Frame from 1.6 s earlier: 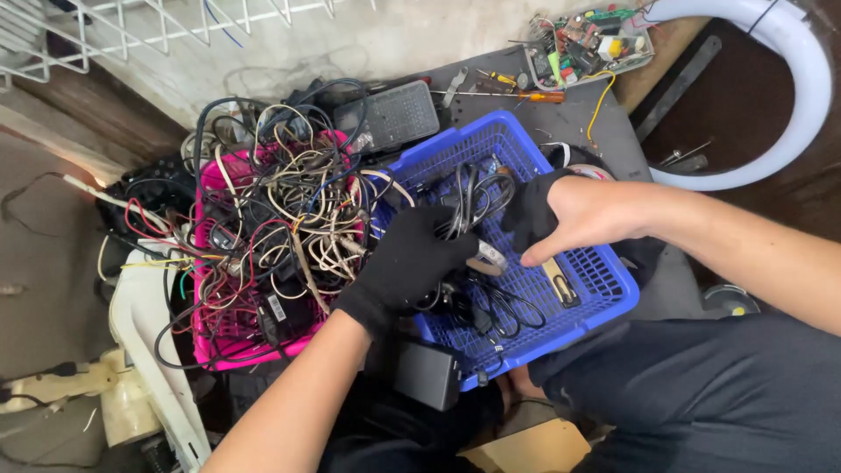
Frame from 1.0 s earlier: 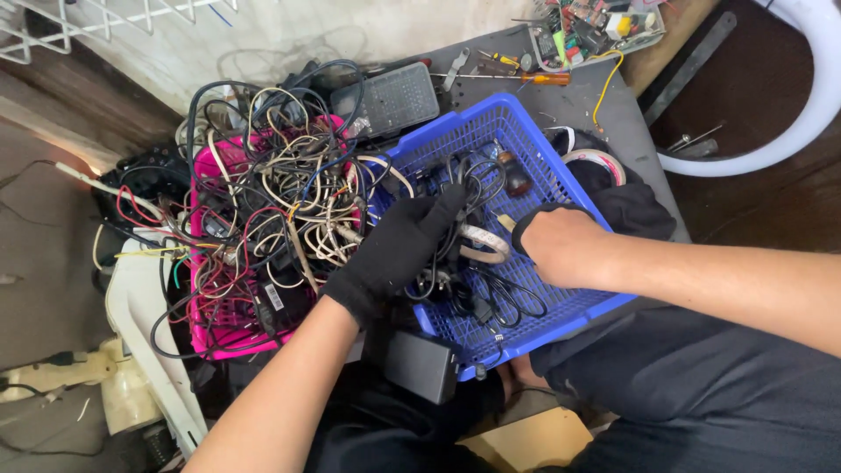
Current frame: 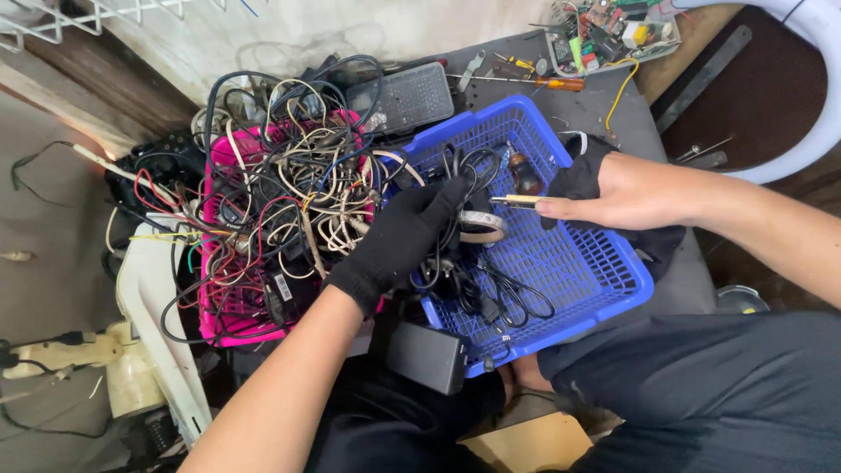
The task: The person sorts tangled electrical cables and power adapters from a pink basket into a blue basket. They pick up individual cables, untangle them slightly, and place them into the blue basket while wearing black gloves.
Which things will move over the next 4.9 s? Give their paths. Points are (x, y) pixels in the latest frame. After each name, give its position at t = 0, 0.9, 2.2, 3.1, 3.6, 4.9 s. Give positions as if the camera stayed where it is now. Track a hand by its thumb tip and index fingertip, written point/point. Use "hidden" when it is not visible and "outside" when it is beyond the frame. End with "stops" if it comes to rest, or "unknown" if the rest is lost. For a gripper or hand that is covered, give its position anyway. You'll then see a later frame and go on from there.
roll of tape: (481, 227) (483, 228) (489, 246) (492, 248) (488, 254) (505, 232)
cream utility knife: (528, 201) (501, 199) (489, 229) (490, 223) hidden (581, 273)
left hand: (464, 183)/(474, 192) (480, 176)/(465, 196) (474, 186)/(468, 223) (475, 192)/(461, 227) (457, 200)/(444, 226) (450, 186)/(449, 219)
right hand: (540, 210)/(588, 213) (509, 206)/(505, 206) (500, 232)/(519, 242) (484, 218)/(519, 236) (468, 223)/(487, 243) (524, 201)/(540, 222)

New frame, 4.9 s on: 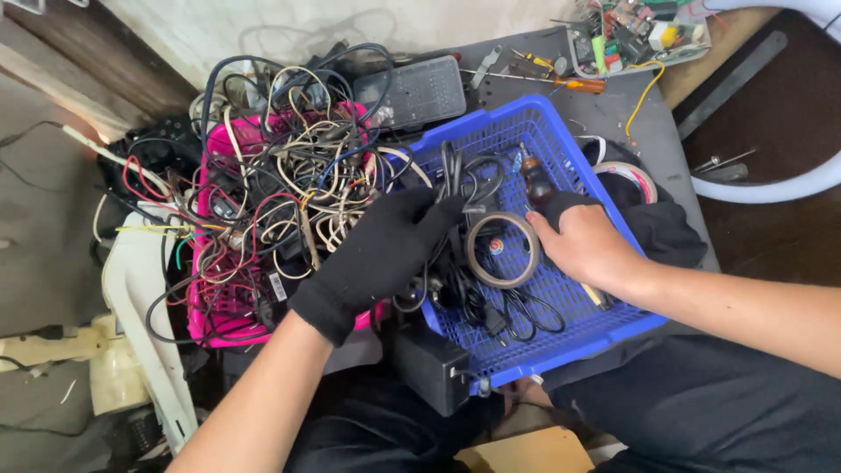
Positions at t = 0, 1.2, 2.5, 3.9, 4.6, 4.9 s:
black power adapter with bundled cord: (431, 368) (431, 370) (415, 339) (491, 252) (444, 231) (469, 217)
roll of tape: (502, 250) (502, 250) hidden hidden (507, 248) (542, 272)
left hand: (457, 194)/(454, 227) (487, 176)/(486, 145) (423, 113)/(443, 114) (495, 207)/(468, 185) (464, 186)/(423, 166) (491, 186)/(449, 165)
right hand: (534, 210)/(549, 233) (488, 186)/(477, 197) (452, 330)/(455, 276) (456, 178)/(457, 175) (498, 288)/(539, 256) (533, 307)/(567, 260)

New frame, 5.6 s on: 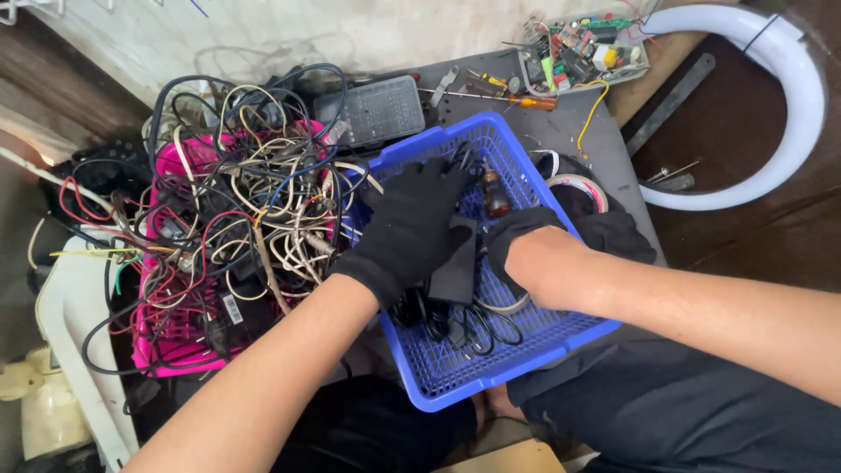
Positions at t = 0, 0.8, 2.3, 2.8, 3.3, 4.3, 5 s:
black power adapter with bundled cord: (452, 265) (462, 309) (481, 260) stops
roll of tape: (502, 286) (495, 282) (571, 157) (557, 163) (586, 204) (587, 203) hidden
cream utility knife: hidden (550, 289) (612, 106) (611, 122) (616, 195) (614, 162) (628, 164)
left hand: (465, 230)/(466, 171) (496, 253)/(470, 229) (527, 177)/(526, 178) (509, 184)/(514, 163) (506, 190)/(518, 192) (507, 228)/(520, 221) (546, 196)/(547, 169)
right hand: (538, 289)/(520, 261) (484, 277)/(516, 277) (590, 147)/(580, 110) (582, 179)/(600, 172) (580, 184)/(629, 203) (586, 178)/(634, 220) (549, 197)/(591, 204)

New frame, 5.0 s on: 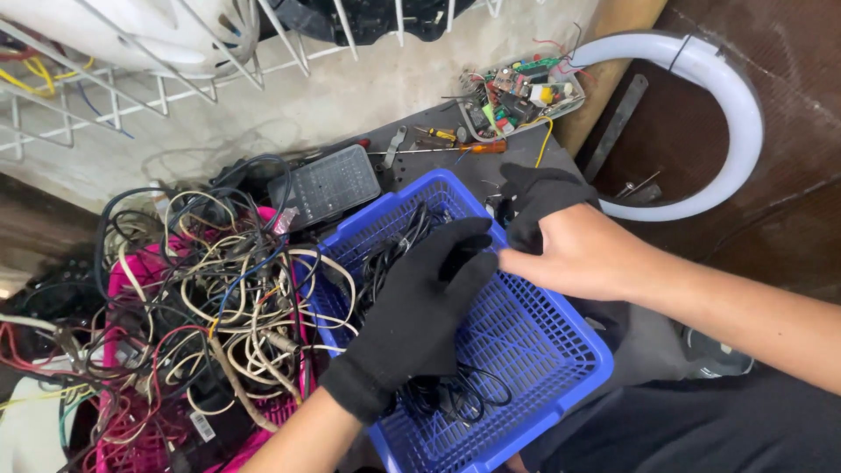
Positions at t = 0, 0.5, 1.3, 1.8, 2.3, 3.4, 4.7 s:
left hand: (489, 260)/(489, 228) (513, 260)/(501, 262) (495, 223)/(465, 209) (480, 205)/(480, 219) (455, 222)/(460, 214) (483, 237)/(475, 171) (532, 231)/(518, 205)
right hand: (501, 251)/(542, 253) (509, 290)/(502, 275) (495, 221)/(455, 232) (472, 210)/(458, 247) (435, 214)/(389, 245) (475, 192)/(507, 231) (521, 72)/(503, 80)

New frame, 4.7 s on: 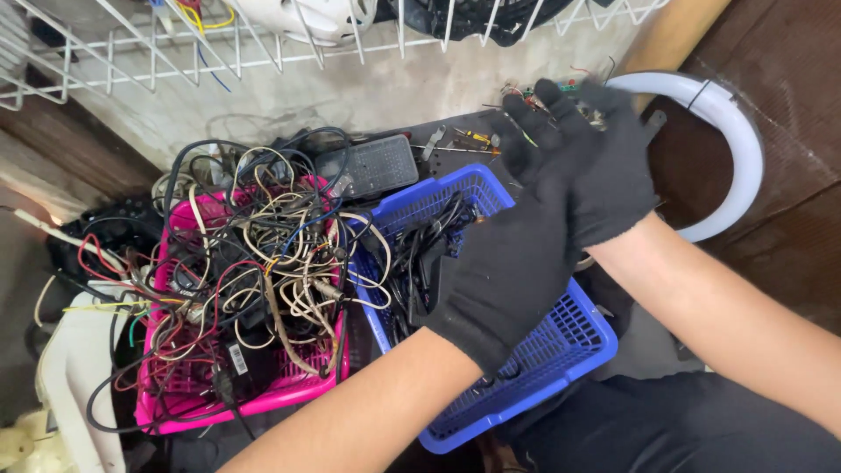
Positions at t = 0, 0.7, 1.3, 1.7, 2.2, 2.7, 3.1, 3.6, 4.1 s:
thick blue-gray cable: (282, 145) (282, 145) (282, 145) (282, 145) (282, 145) (282, 145) (287, 154) (283, 121) (290, 153)
tangled bunch of assorted wires: (258, 258) (258, 258) (258, 258) (264, 275) (259, 271) (242, 263) (242, 261) (244, 259) (252, 267)
left hand: (569, 222)/(560, 198) (581, 291)/(558, 289) (210, 220)/(216, 231) (275, 269)/(273, 257) (238, 260)/(243, 249) (330, 243)/(315, 208) (333, 247)/(316, 235) (242, 213)/(215, 193) (232, 191)/(199, 140)
right hand: (580, 88)/(561, 94) (450, 173)/(444, 191) (341, 274)/(337, 256) (305, 233)/(314, 223) (318, 295)/(318, 287) (333, 166)/(330, 182) (237, 210)/(252, 181) (264, 130)/(331, 174) (270, 169)/(306, 203)

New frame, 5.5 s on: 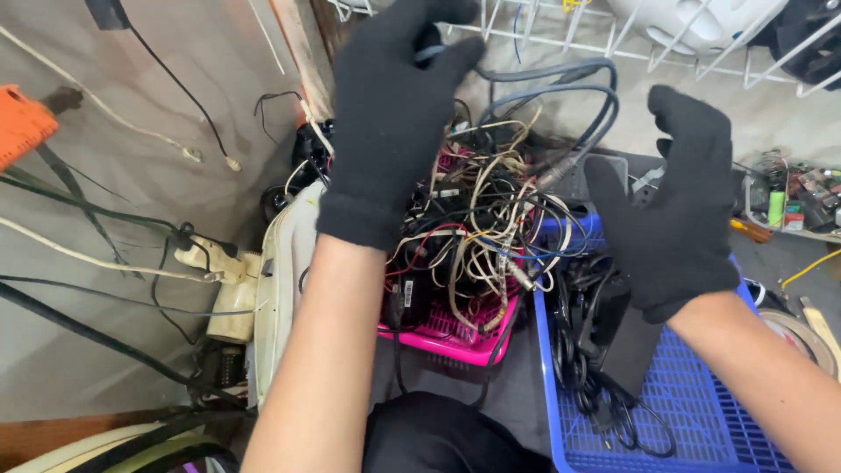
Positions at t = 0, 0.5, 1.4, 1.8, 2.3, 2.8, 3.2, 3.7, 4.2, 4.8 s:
thick blue-gray cable: (545, 72) (544, 104) (510, 39) (567, 30) (697, 112) (672, 103) (631, 112) (715, 146) (650, 125) (667, 43)
tangled bunch of assorted wires: (476, 217) (480, 218) (474, 209) (484, 222) (462, 253) (480, 239) (490, 227) (517, 257) (527, 217) (499, 223)
left hand: (477, 44)/(476, 23) (466, 150)/(460, 135) (446, 45)/(453, 72) (510, 56)/(503, 59) (659, 172)/(689, 105) (522, 186)/(518, 182) (487, 85)/(482, 96) (627, 131)/(641, 95) (575, 205)/(491, 103) (465, 196)/(477, 145)
right hand: (601, 163)/(658, 97) (528, 195)/(530, 147) (524, 252)/(511, 217) (521, 236)/(506, 225) (532, 190)/(519, 166) (602, 129)/(571, 136) (708, 120)/(668, 111) (560, 198)/(547, 188) (526, 155)/(502, 157) (623, 98)/(588, 116)

